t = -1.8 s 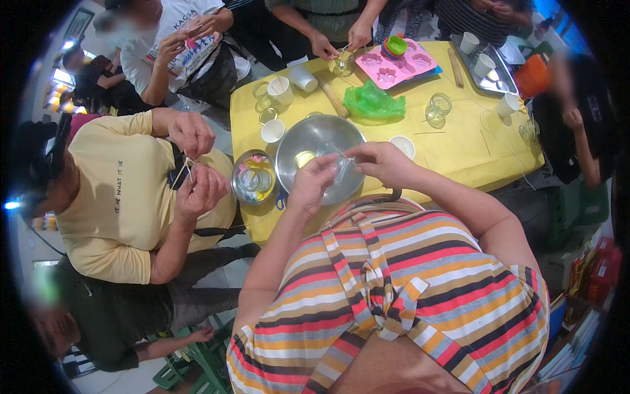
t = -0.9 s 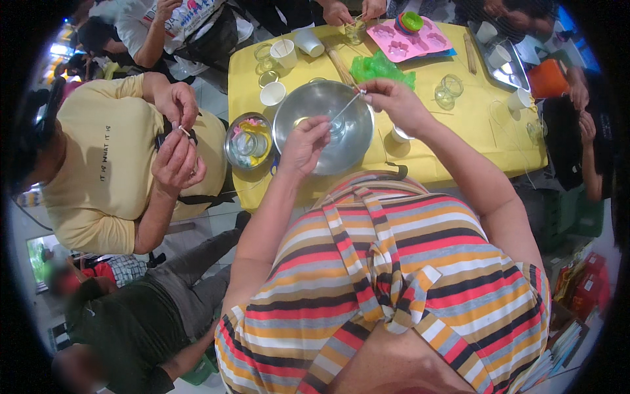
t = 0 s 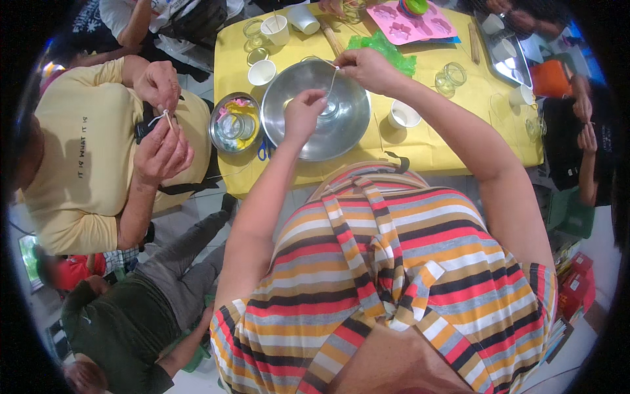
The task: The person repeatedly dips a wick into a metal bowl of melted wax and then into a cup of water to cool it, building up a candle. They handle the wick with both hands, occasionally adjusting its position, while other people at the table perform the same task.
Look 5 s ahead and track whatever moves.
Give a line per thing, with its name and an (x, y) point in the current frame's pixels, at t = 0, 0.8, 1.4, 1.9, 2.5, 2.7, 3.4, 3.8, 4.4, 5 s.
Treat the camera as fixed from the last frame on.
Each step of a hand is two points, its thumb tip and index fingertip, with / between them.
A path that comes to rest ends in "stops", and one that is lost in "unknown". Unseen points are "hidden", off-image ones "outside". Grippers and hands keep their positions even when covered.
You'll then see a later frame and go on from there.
white wick tied to a thin wooden stick: (335, 74) (318, 88) (320, 90) (320, 99) (315, 70) (317, 66) (331, 64) (327, 68) (343, 65) (320, 88)
left hand: (325, 100)/(324, 95) (320, 106)/(320, 101) (311, 103)/(315, 95) (306, 109)/(304, 105) (314, 92)/(305, 79) (310, 86)/(305, 75) (312, 87)/(313, 80) (324, 95)/(325, 86) (326, 94)/(325, 86) (329, 96)/(331, 93)
right hand: (342, 70)/(338, 65) (323, 87)/(318, 83) (323, 91)/(321, 86) (328, 99)/(325, 97) (322, 73)/(318, 65) (324, 68)/(320, 60) (339, 65)/(335, 56) (337, 63)/(331, 57) (352, 61)/(349, 55) (337, 89)/(331, 79)

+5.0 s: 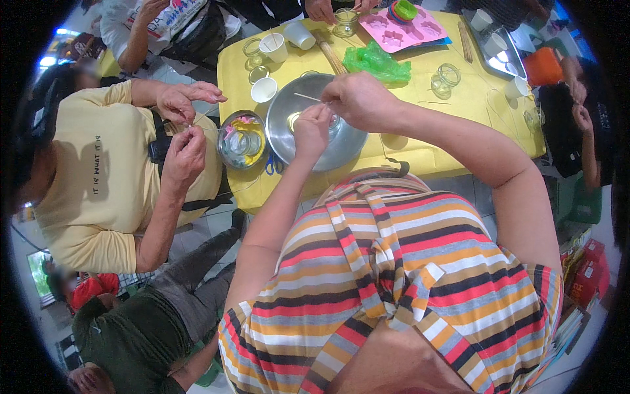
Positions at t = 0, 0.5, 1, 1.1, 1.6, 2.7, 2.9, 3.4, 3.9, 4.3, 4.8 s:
white wick tied to a thin wooden stick: (321, 101) (332, 85) (324, 87) (323, 89) (324, 93) (321, 11) outside outside (331, 2) (336, 6) (350, 12)
left hand: (330, 109)/(332, 106) (331, 108)/(332, 102) (327, 112)/(328, 104) (327, 112)/(328, 105) (324, 122)/(316, 102) (282, 82)/(308, 63) (269, 76)/(298, 51) (253, 70)/(281, 53) (255, 63)/(275, 49) (281, 66)/(290, 55) (282, 68)/(297, 53)
right hand: (336, 101)/(330, 93) (341, 83)/(337, 77) (332, 85)/(327, 80) (331, 86)/(326, 81) (331, 92)/(326, 87) (334, 5)/(325, 3) outside outside outside outside (365, 7)/(353, 4)

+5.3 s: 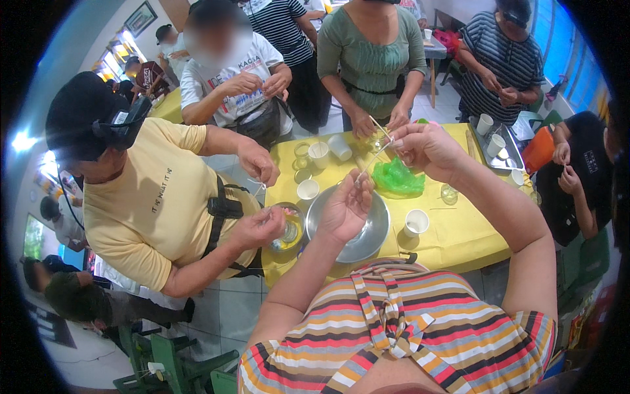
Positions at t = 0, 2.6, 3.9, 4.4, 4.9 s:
white wick tied to a thin wooden stick: (388, 144) (369, 165) (352, 173) (352, 164) (342, 161)
left hand: (346, 179)/(354, 171) (350, 195)/(351, 186) (360, 208)/(350, 189) (357, 193)/(351, 186) (342, 195)/(347, 187)
right hand: (397, 144)/(390, 139) (376, 165)/(373, 163) (356, 172)/(353, 170) (353, 163)/(352, 162) (344, 163)/(343, 160)

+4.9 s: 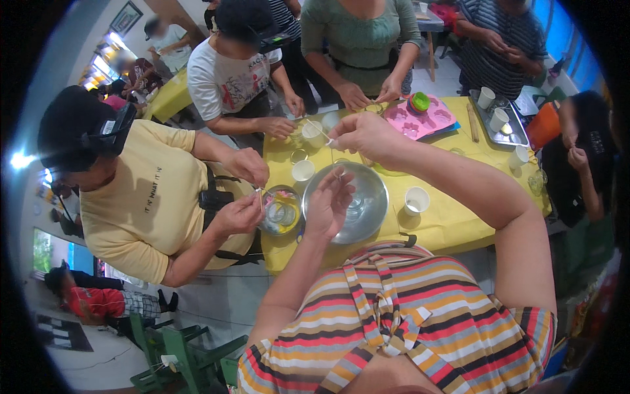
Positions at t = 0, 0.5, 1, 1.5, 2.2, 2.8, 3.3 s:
white wick tied to a thin wooden stick: (330, 145) (325, 136) (341, 147) (357, 150) (367, 158) (368, 185) (354, 181)
left hand: (335, 180)/(340, 170) (328, 179)/(341, 170) (339, 190)/(349, 180) (340, 187)/(354, 187) (330, 186)/(349, 188) (338, 188)/(357, 185) (332, 182)/(351, 173)
right hand: (332, 147)/(331, 144) (329, 137)/(327, 134) (347, 147)/(344, 142) (366, 148)/(360, 143) (375, 158)/(368, 155) (375, 188)/(364, 177) (379, 183)/(376, 163)

